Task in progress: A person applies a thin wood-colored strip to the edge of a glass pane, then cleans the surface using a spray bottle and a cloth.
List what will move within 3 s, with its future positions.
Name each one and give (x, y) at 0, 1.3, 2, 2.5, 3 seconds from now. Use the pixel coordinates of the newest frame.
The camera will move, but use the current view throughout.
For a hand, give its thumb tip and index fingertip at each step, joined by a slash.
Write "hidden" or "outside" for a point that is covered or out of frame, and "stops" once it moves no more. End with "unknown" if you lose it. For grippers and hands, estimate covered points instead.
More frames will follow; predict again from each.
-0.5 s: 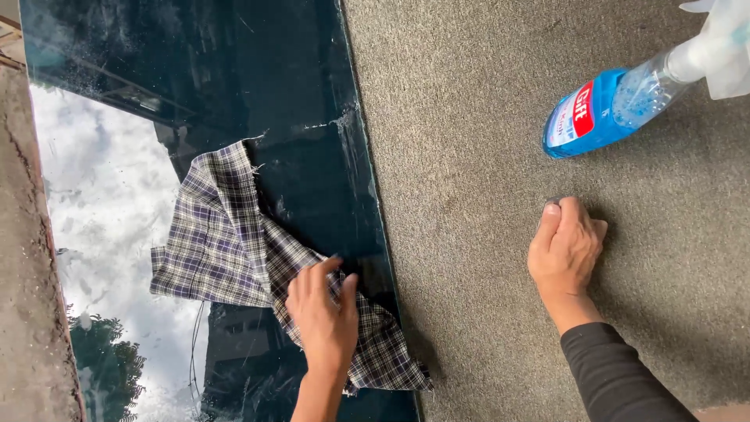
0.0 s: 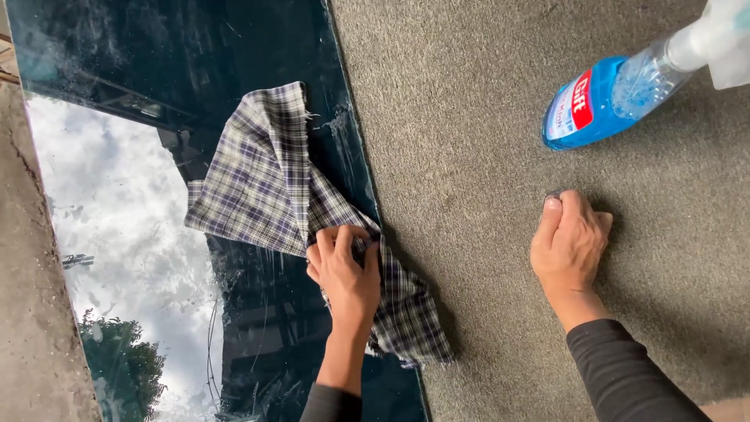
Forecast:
plaid cloth: (307, 213) (308, 192) (323, 219) (329, 242) (335, 265)
left hand: (373, 251)/(365, 244) (371, 233)/(348, 227) (369, 299)/(363, 246) unknown
right hand: (556, 202)/(556, 218) (548, 201)/(551, 210) (528, 196)/(532, 200) (347, 234)/(342, 215) (507, 207)/(509, 215)

